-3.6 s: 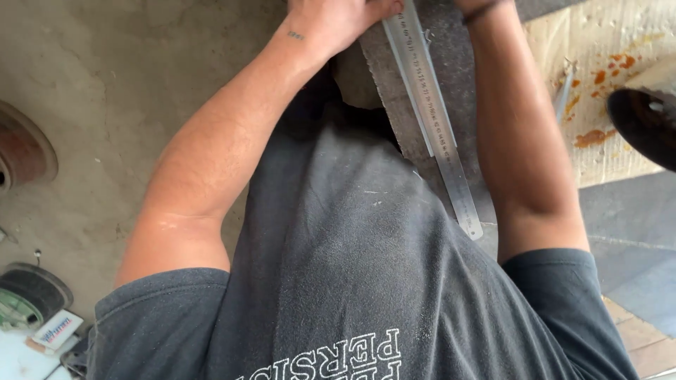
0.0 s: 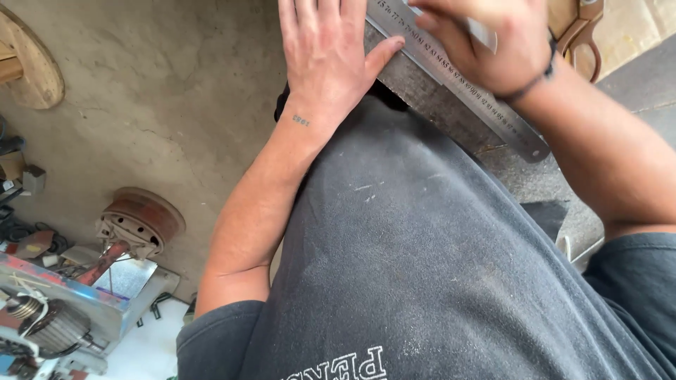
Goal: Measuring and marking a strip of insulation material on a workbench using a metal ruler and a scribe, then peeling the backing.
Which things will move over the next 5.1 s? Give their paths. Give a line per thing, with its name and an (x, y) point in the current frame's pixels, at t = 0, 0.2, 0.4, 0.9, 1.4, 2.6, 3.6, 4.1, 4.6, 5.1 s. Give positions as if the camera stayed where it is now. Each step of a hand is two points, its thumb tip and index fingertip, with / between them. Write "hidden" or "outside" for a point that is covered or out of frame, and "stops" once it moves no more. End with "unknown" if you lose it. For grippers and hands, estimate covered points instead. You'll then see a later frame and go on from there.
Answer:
long steel ruler: hidden (409, 31) (401, 21) (393, 17) (394, 18) (399, 16) (393, 15) (393, 16) (395, 16) (399, 15)
thin metal scribe: hidden (460, 53) (454, 58) (452, 55) (450, 53) (450, 61) stops

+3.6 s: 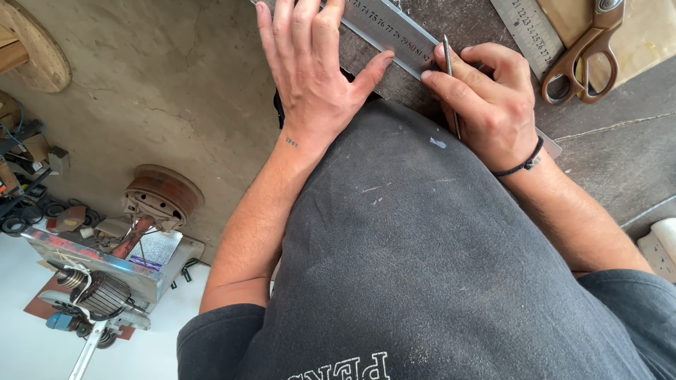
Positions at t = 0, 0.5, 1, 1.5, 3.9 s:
long steel ruler: (389, 31) (389, 31) (391, 32) (395, 33) (440, 76)
thin metal scribe: (451, 82) (451, 82) (451, 82) (455, 82) (467, 28)
left hand: (393, 50)/outside (392, 50)/(338, 1) (401, 40)/outside (406, 43)/outside (403, 37)/outside
right hand: (436, 79)/(428, 74) (435, 81)/(427, 77) (438, 82)/(428, 77) (442, 82)/(431, 77) (429, 26)/(439, 30)

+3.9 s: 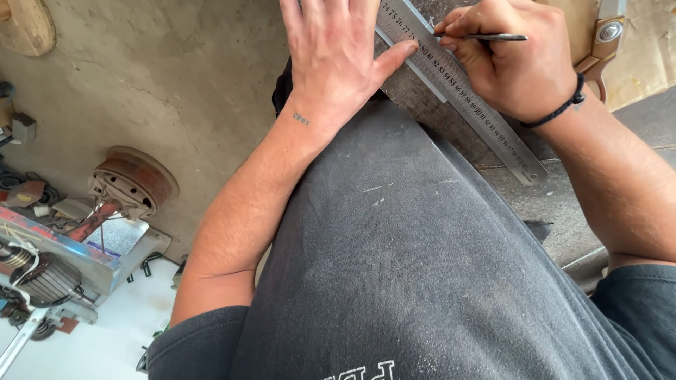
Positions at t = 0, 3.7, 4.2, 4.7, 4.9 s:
long steel ruler: (449, 80) outside hidden hidden hidden
thin metal scribe: (482, 37) (355, 19) hidden hidden hidden
translucent white insulation strip: (420, 76) outside outside (357, 67) (377, 148)
left hand: (420, 38)/outside outside outside (228, 6)/(249, 13) (319, 109)/(335, 115)
right hand: (445, 30)/(455, 35) outside unknown

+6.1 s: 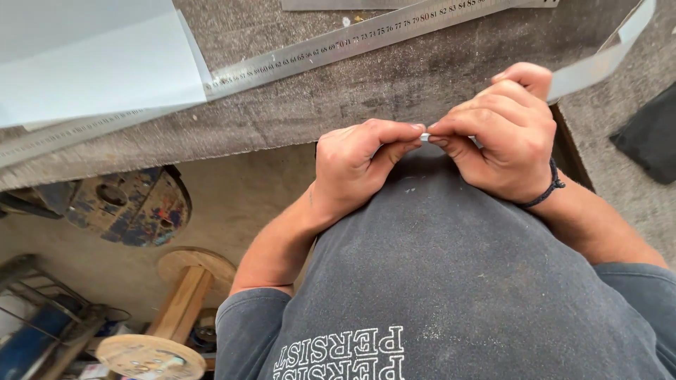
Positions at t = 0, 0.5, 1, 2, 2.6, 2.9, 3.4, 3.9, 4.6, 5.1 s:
translucent white insulation strip: (518, 97) (539, 106) (566, 78) (497, 100) (482, 98) (473, 95) (477, 97) (447, 98) (400, 101) (402, 110)
left hand: (416, 143)/(416, 132) (439, 139)/(433, 139) (476, 105)/(469, 114) (471, 89)/(462, 103) (469, 84)/(450, 108) (446, 82)/(438, 98) (472, 78)/(455, 103) (447, 95)/(446, 87) (452, 77)/(443, 96) (458, 86)/(450, 102)
right hand: (434, 129)/(439, 129) (482, 133)/(489, 113) (488, 106)/(488, 106) (468, 106)/(509, 105) (481, 99)/(498, 93) (494, 96)/(507, 75) (480, 95)/(497, 90) (495, 87)/(485, 92) (477, 102)/(507, 87) (477, 95)/(482, 84)

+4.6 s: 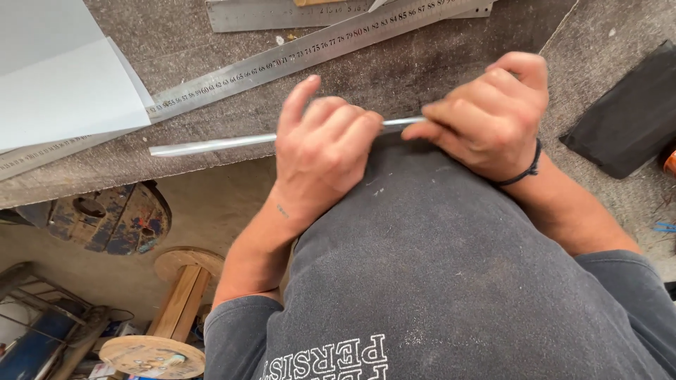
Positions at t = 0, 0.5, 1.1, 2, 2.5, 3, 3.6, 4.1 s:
translucent white insulation strip: (327, 132) (332, 139) (483, 44) (490, 76) (493, 68) (505, 55) (519, 64) (498, 79)
left hand: (369, 111)/(369, 126) (380, 117)/(378, 129) (441, 81)/(455, 28) (371, 125)/(366, 118) (379, 119)/(380, 109) (380, 116)/(381, 107) (353, 116)/(346, 117) (369, 111)/(380, 118)
right hand: (402, 130)/(434, 112) (401, 123)/(410, 110) (471, 62)/(463, 41) (383, 110)/(386, 104) (387, 107)/(391, 101) (391, 109)/(394, 100) (400, 109)/(412, 84) (404, 103)/(403, 109)

